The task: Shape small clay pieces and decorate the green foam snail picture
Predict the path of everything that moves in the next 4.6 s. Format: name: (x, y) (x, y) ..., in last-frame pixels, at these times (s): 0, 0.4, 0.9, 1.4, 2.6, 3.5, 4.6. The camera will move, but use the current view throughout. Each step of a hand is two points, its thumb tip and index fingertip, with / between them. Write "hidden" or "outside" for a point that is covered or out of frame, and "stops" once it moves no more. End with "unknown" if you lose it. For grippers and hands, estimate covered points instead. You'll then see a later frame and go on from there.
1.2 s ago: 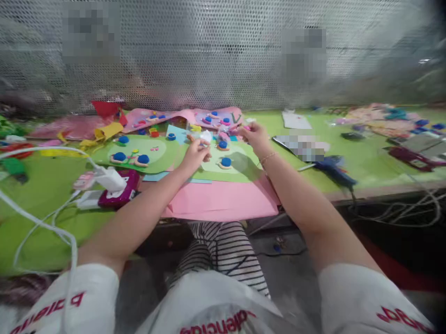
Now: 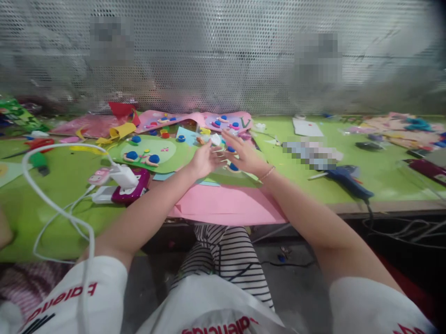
left hand: (213, 141)/(222, 147) (198, 134)/(225, 141) (197, 133)/(225, 139) (201, 136)/(225, 140) (205, 137)/(226, 139) (215, 145)/(231, 145) (205, 137)/(221, 135)
right hand: (225, 155)/(219, 135) (213, 172)/(206, 147) (213, 175)/(205, 151) (212, 179)/(202, 157) (211, 175)/(201, 155) (212, 170)/(204, 145) (207, 181)/(198, 155)

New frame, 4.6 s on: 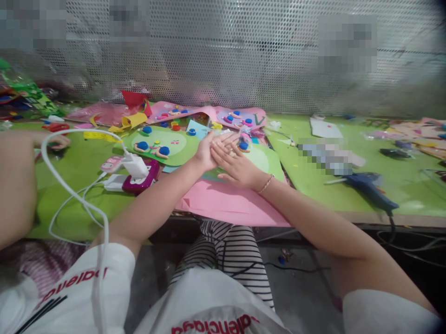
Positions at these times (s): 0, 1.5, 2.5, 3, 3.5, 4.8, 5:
pink clay piece: hidden (222, 146) (223, 143) (223, 142) hidden (211, 139) (225, 141)
right hand: (217, 177)/(209, 150) (221, 164)/(216, 140) (219, 166)/(214, 142) (220, 162)/(216, 139) (219, 165)/(214, 142) (219, 167)/(213, 142) (226, 155)/(224, 133)

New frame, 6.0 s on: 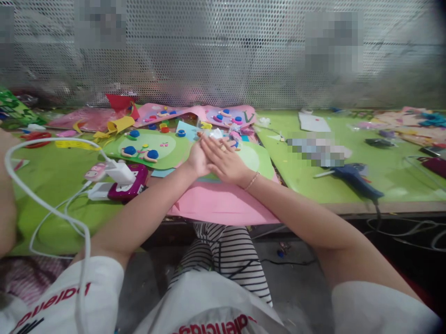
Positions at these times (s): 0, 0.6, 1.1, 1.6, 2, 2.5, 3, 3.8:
right hand: (207, 166)/(199, 143) (213, 157)/(211, 135) (208, 167)/(202, 143) (209, 162)/(205, 138) (205, 165)/(203, 140) (208, 161)/(206, 136) (208, 161)/(206, 137) (209, 159)/(211, 133)

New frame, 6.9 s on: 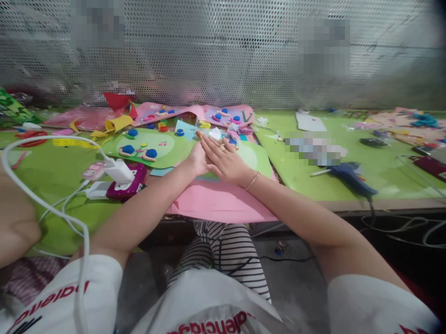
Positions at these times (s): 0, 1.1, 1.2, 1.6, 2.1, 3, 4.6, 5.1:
pink clay piece: hidden (220, 144) (220, 146) (222, 144) (223, 143) (220, 140) (209, 146) (209, 143)
clear bag of white clay: (215, 134) (215, 134) (215, 134) (215, 134) (215, 134) (215, 134) (226, 129) (223, 138)
right hand: (208, 163)/(204, 139) (217, 149)/(216, 143) (219, 147)/(218, 145) (221, 146)/(221, 147) (221, 144)/(218, 144) (221, 143)/(219, 141) (226, 127)/(228, 133) (222, 139)/(222, 128)

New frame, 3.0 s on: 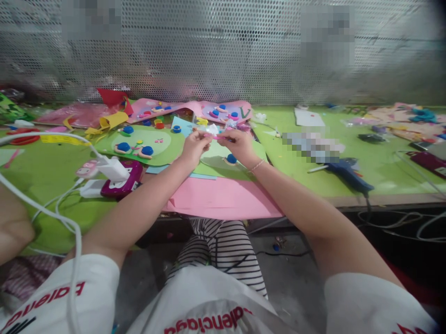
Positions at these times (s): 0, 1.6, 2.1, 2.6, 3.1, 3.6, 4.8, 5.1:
pink clay piece: (216, 137) (205, 143) (205, 140) (205, 141) (205, 141) (205, 142) (208, 145) (208, 145)
clear bag of white clay: (213, 129) (222, 125) (219, 135) (220, 140) (219, 139) (216, 139) (220, 145) (220, 145)
left hand: (213, 135)/(209, 136) (208, 136)/(209, 138) (218, 136)/(211, 138) (219, 140)/(210, 143) (217, 140)/(210, 144) (217, 142)/(213, 146) stops
right hand: (218, 140)/(216, 138) (223, 123)/(225, 130) (219, 135)/(219, 125) (227, 130)/(227, 129) (229, 132)/(224, 132) (226, 136)/(217, 132) (221, 144)/(224, 147) (223, 142)/(224, 144)

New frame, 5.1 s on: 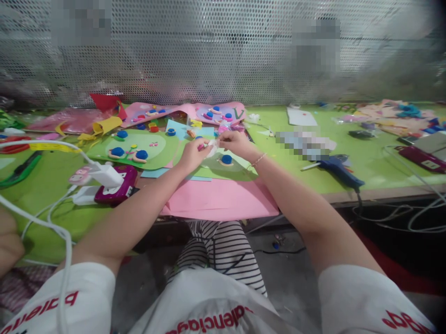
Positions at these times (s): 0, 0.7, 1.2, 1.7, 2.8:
clear bag of white clay: (213, 147) (210, 143) (209, 142) (210, 142) (228, 132)
left hand: (212, 147)/(211, 149) (209, 143)/(207, 144) (208, 142)/(207, 143) (209, 143)/(207, 143) (207, 138)/(208, 142)
right hand: (217, 144)/(217, 145) (219, 127)/(222, 140) (218, 132)/(224, 135) (216, 133)/(218, 136) (232, 128)/(235, 130)

